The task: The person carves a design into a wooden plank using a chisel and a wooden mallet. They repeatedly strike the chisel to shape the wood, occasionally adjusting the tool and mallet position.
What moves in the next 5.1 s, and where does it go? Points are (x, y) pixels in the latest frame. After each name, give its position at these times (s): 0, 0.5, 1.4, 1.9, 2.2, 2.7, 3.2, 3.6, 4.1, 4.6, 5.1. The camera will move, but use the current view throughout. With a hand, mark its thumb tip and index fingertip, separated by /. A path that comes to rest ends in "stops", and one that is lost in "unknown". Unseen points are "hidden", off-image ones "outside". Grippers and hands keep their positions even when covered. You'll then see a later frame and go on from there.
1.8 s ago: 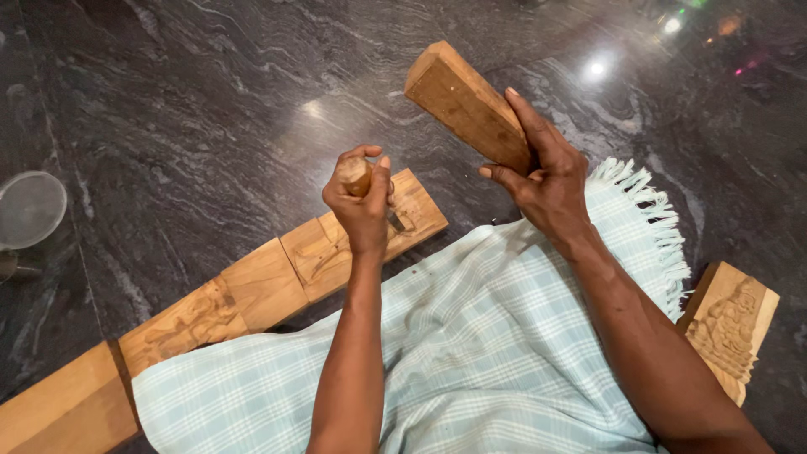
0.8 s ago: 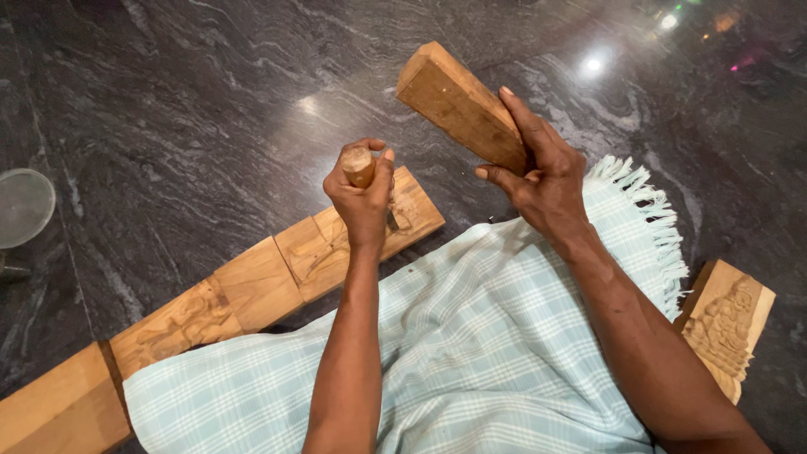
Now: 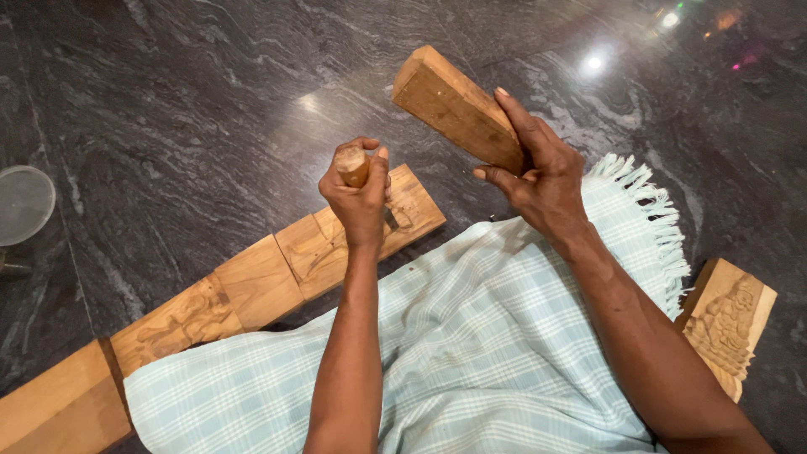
wood-handled chisel: (364, 185) (396, 181) (313, 206) (343, 202) (348, 201) (372, 187) (377, 190) (331, 212) (349, 206) (344, 194) (349, 185)
wooden block mallet: (463, 112) (433, 137) (502, 94) (488, 103) (485, 103) (492, 58) (422, 144) (504, 92) (494, 100) stops
left hand: (382, 152)/(379, 147) (424, 163)/(411, 152) (311, 176)/(307, 160) (355, 162)/(350, 161) (362, 164)/(357, 163) (393, 166)/(382, 161) (398, 176)/(388, 165) (336, 188)/(330, 171) (362, 180)/(358, 169) (354, 157)/(337, 133) (366, 144)/(352, 132)
right hand: (474, 176)/(497, 99) (468, 169)/(469, 109) (497, 158)/(535, 83) (489, 168)/(520, 90) (489, 168)/(516, 92) (474, 143)/(544, 48) (454, 182)/(447, 116) (493, 164)/(536, 84) (491, 171)/(527, 92) stops

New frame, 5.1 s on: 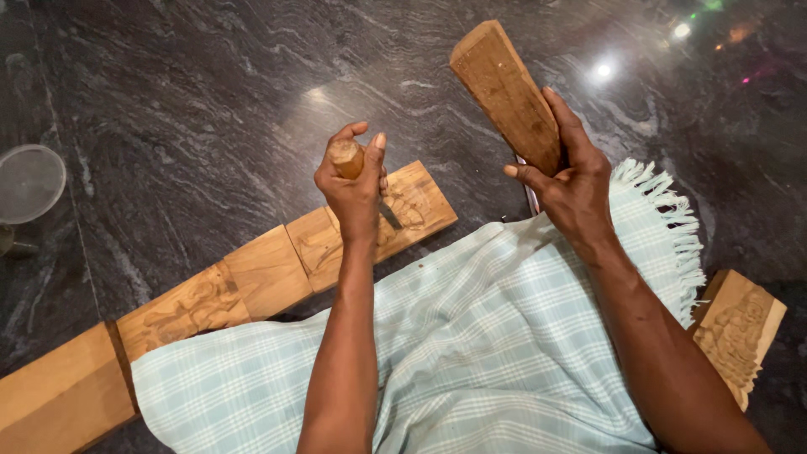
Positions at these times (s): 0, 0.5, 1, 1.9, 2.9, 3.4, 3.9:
wood-handled chisel: (363, 179) (362, 178) (361, 174) (399, 148) (379, 164) (370, 166) (326, 183)
wooden block mallet: (512, 100) (510, 100) (508, 99) (418, 95) (388, 121) (525, 67) (539, 64)
left hand: (382, 138)/(368, 126) (381, 135)/(370, 125) (380, 131)/(372, 126) (422, 139)/(414, 133) (402, 144)/(394, 137) (399, 141)/(390, 136) (334, 148)/(305, 120)
right hand: (506, 170)/(544, 94) (503, 169)/(542, 94) (502, 170)/(542, 92) (463, 128)/(448, 62) (439, 133)/(407, 86) (505, 138)/(558, 56) (510, 129)/(566, 52)

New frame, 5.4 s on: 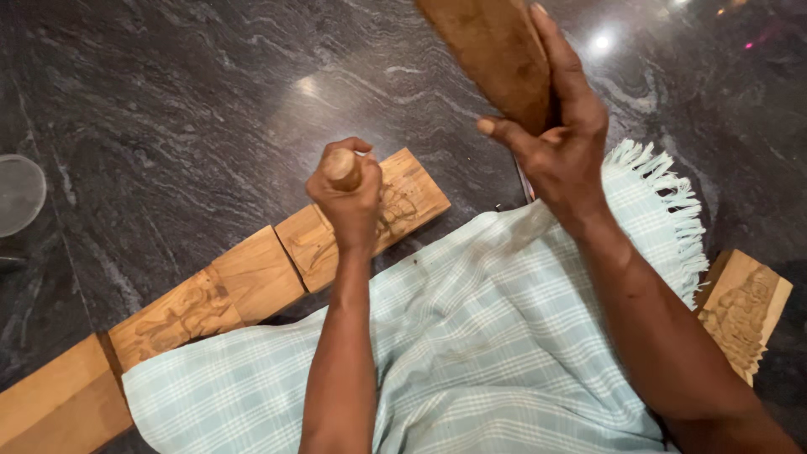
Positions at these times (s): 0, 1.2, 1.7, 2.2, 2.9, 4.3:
wood-handled chisel: (351, 180) (371, 182) (395, 199) (324, 185) (442, 193) (469, 214)
wooden block mallet: (496, 53) (384, 139) (462, 93) (489, 89) (513, 79) (608, 238)
left hand: (371, 158)/(371, 151) (398, 162)/(391, 158) (420, 197)/(422, 185) (323, 154)/(300, 128) (470, 188)/(459, 166) (511, 202)/(505, 203)
right hand: (473, 129)/(529, 30) (443, 155)/(413, 105) (469, 162)/(496, 76) (478, 163)/(505, 92) (496, 141)/(512, 103) (582, 282)/(616, 219)

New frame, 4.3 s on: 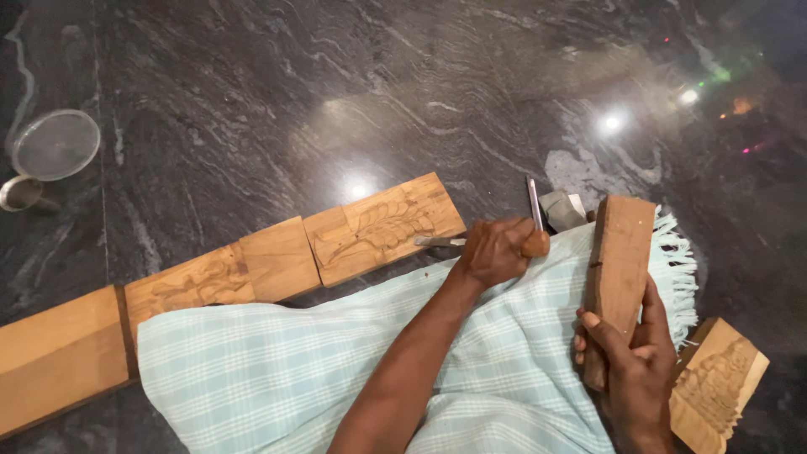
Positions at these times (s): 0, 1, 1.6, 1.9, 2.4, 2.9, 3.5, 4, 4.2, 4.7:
wood-handled chisel: (489, 242) (482, 230) (480, 229) (480, 224) (497, 244) (497, 231) (492, 224) stops
wooden block mallet: (618, 284) (578, 265) (564, 255) (578, 247) (620, 254) (624, 254) (596, 243) (604, 242) (595, 243) (607, 233)
left hand: (530, 238)/(525, 238) (517, 231)/(519, 220) (516, 210)/(511, 220) (510, 218)/(502, 192) (535, 232)/(535, 239) (537, 228)/(533, 222) (534, 211)/(533, 208) (535, 213)/(534, 209) (533, 210)/(532, 206) (526, 210)/(531, 203)
right hand: (589, 320)/(627, 269) (563, 303)/(599, 256) (554, 293)/(593, 237) (564, 289)/(600, 242) (581, 297)/(626, 250) (585, 299)/(632, 253) (574, 283)/(613, 232) (574, 275)/(610, 232) (573, 277)/(609, 229) (580, 260)/(608, 218)

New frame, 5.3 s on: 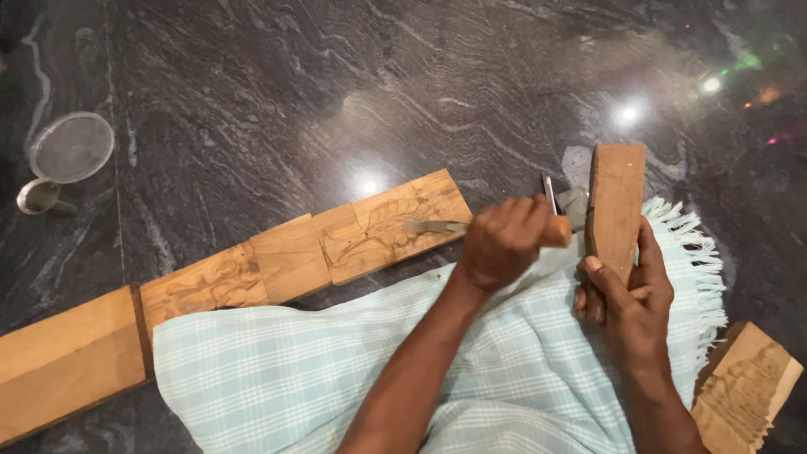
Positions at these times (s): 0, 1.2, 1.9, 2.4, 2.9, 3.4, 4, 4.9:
wood-handled chisel: (494, 228) (518, 216) (511, 217) (509, 218) (506, 214) (505, 212) (502, 213) (481, 225)
wooden block mallet: (614, 223) (664, 226) (612, 227) (613, 230) (617, 224) (611, 218) (607, 218) (596, 212)
left hand: (560, 232)/(540, 204) (555, 208)/(552, 205) (547, 207)/(549, 202) (547, 202)/(545, 209) (540, 205)/(546, 188) (536, 200)/(544, 191) (547, 190)/(543, 191) (523, 219)/(521, 195)
right hand: (591, 262)/(623, 212) (621, 260)/(665, 218) (612, 263)/(627, 216) (607, 266)/(624, 220) (602, 256)/(618, 214) (595, 253)/(616, 215) (591, 249)/(612, 210) (591, 272)/(638, 219)

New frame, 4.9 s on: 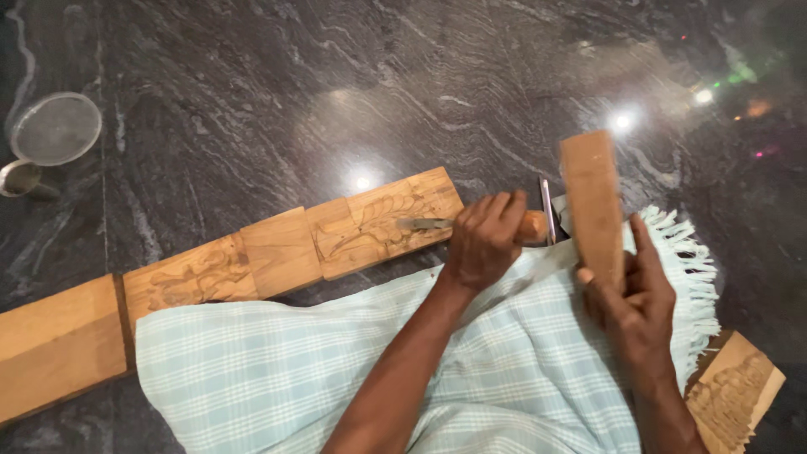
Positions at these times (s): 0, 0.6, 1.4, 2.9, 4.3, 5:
wood-handled chisel: (479, 226) (534, 234) (517, 192) (501, 188) (487, 178) (472, 190)
wooden block mallet: (595, 216) (631, 209) (635, 205) (627, 203) (628, 101) (564, 112)
left hand: (522, 220)/(520, 197) (569, 236)/(550, 226) (557, 187)/(545, 157) (544, 165)/(521, 167) (518, 156)/(504, 149) (507, 166)/(489, 161)
right hand: (588, 276)/(636, 224) (610, 258)/(641, 208) (614, 251)/(634, 206) (606, 250)/(628, 206) (581, 176)/(616, 138) (565, 185)/(610, 102)

